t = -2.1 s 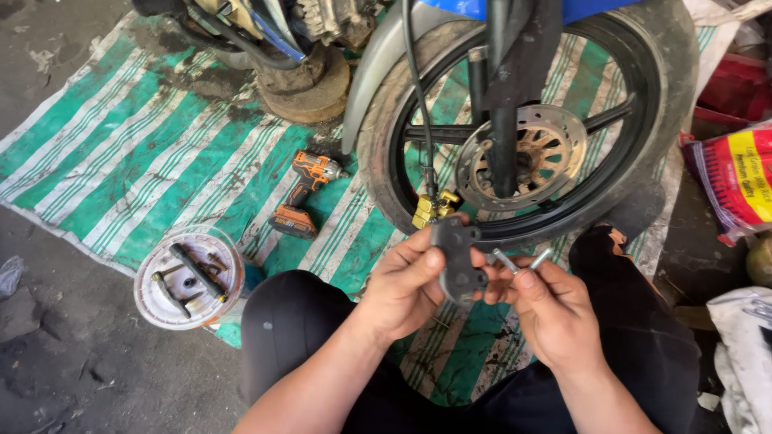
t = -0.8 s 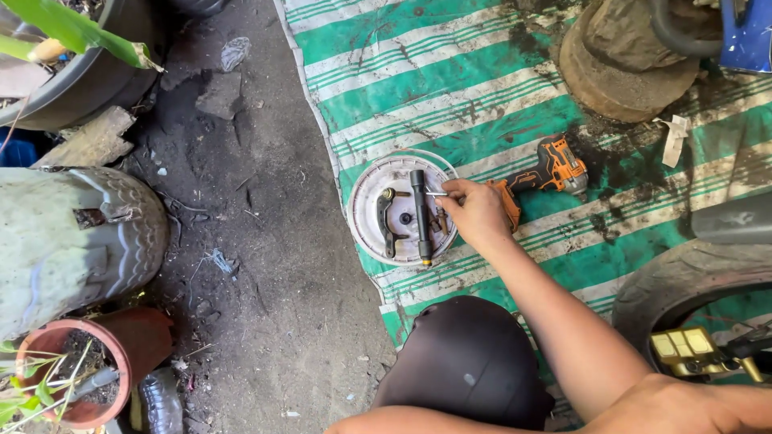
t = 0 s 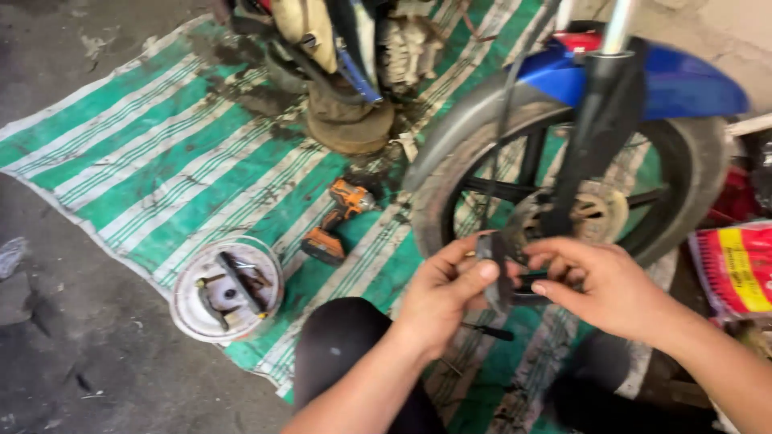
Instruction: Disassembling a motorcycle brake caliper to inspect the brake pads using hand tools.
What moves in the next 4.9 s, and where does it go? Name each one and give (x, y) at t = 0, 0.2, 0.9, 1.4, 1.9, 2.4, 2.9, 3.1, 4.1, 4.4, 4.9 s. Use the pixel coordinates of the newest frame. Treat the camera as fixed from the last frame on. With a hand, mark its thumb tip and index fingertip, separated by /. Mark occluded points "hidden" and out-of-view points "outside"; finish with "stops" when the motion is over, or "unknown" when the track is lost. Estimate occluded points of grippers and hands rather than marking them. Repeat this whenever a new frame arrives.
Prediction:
dark grey brake pad: (487, 266) (537, 262) (581, 263) (605, 260) (600, 265) (605, 258) stops
light grey brake pad: (499, 269) (545, 263) (590, 266) (657, 276) (654, 283) stops
left hand: (489, 270)/(496, 239) (544, 265)/(544, 236) (589, 273)/(589, 238) (607, 246)/(632, 226) (598, 250)/(628, 230) (583, 266)/(631, 224) (590, 270)/(634, 228) (588, 270)/(635, 230) (580, 275)/(635, 228) stops
right hand: (546, 291)/(532, 256) (572, 324)/(576, 237) (574, 312)/(595, 220) (657, 329)/(672, 224) (654, 334)/(673, 229) (647, 330)/(672, 235) (648, 332)/(671, 238) stops

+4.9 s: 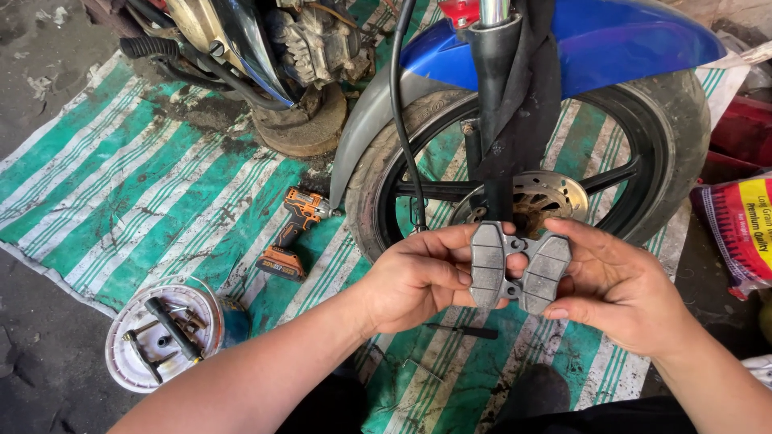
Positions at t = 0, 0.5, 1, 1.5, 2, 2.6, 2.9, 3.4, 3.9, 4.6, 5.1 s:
right hand: (556, 321)/(549, 224) (555, 320)/(547, 229) (553, 317)/(545, 229) (555, 319)/(544, 227) (552, 318)/(542, 228) (553, 312)/(545, 218) (562, 299)/(543, 219) stops

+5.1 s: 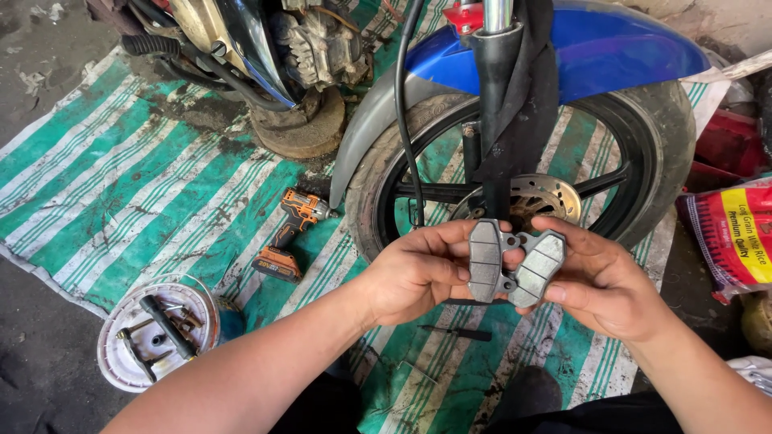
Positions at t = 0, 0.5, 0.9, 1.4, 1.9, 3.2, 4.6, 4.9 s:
dark grey brake pad: (486, 260) (485, 260) (467, 246) (467, 246) (470, 257) (480, 260) (469, 262) (475, 269)
light grey brake pad: (537, 269) (536, 268) (530, 251) (538, 270) (542, 274) (531, 285) (521, 296) (528, 300)
left hand: (457, 283)/(503, 226) (459, 281)/(503, 228) (448, 253)/(480, 219) (470, 215)/(492, 208) (495, 234)/(496, 230) (518, 272)/(513, 259) (505, 274)/(508, 259) (511, 285)/(513, 270)
right hand: (555, 296)/(536, 219) (557, 294)/(535, 217) (551, 266)/(522, 209) (553, 289)/(533, 223) (560, 290)/(544, 231) (556, 268)/(543, 276) (551, 300)/(531, 298) (554, 276)/(541, 296)

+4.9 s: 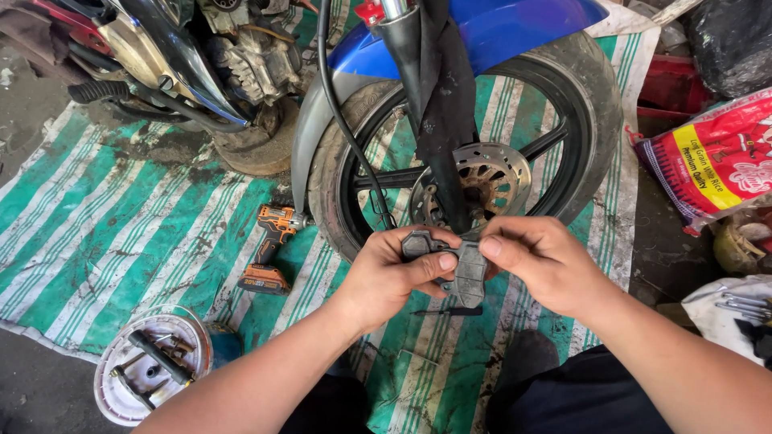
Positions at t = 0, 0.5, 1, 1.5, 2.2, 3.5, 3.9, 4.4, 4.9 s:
dark grey brake pad: (420, 251) (408, 245) (401, 241) (400, 242) (429, 236) (441, 232) (442, 234) (467, 248) (363, 183)
light grey brake pad: (470, 270) (459, 268) (476, 247) (484, 249) (439, 235) (452, 239) (445, 225) (472, 251) (367, 185)
left hand: (452, 258)/(455, 245) (442, 248)/(447, 236) (371, 194)/(431, 206) (361, 194)/(438, 209) (399, 195)/(451, 195) (438, 228)/(434, 207) (441, 250)/(428, 220) (403, 220)/(429, 233) (358, 189)/(357, 176)
right hand: (488, 243)/(483, 264) (481, 272)/(467, 270) (499, 239)/(481, 239) (507, 248)/(497, 239) (442, 248)/(450, 222) (473, 256)/(448, 221) (466, 251)/(465, 223) (487, 235)/(489, 236) (491, 204)/(499, 207)

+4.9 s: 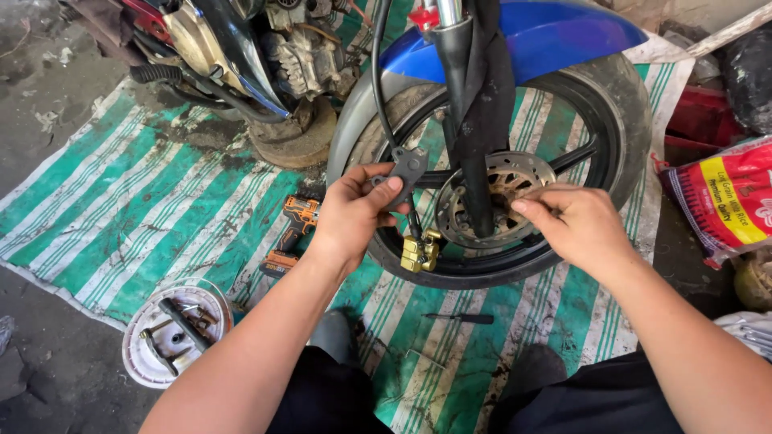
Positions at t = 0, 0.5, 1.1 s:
dark grey brake pad: (402, 176) (446, 228) (518, 259)
light grey brake pad: (405, 178) (449, 230) (521, 261)
left hand: (398, 180)/(396, 170) (431, 224)/(438, 215) (508, 258)/(512, 248)
right hand: (523, 206)/(530, 210) (500, 237)/(496, 232) (625, 328)/(627, 320)

